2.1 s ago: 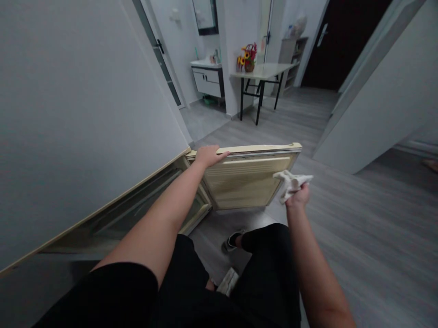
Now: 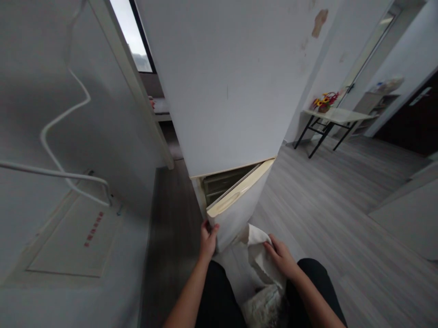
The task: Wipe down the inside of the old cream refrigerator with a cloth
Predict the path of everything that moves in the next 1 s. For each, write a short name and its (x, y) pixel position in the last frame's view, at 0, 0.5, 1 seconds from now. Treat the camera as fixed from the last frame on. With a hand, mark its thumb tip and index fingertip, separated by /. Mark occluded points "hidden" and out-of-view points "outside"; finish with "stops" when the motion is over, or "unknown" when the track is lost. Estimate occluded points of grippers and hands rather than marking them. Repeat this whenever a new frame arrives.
white cleaning cloth: (263, 255) (274, 236) (284, 236)
cream lower refrigerator door: (240, 206) (233, 199) (235, 197)
left hand: (216, 223)/(211, 218) (201, 197)/(198, 197) (188, 192)/(196, 188)
right hand: (265, 243)/(265, 249) (275, 226)/(274, 230) (287, 228)/(283, 229)

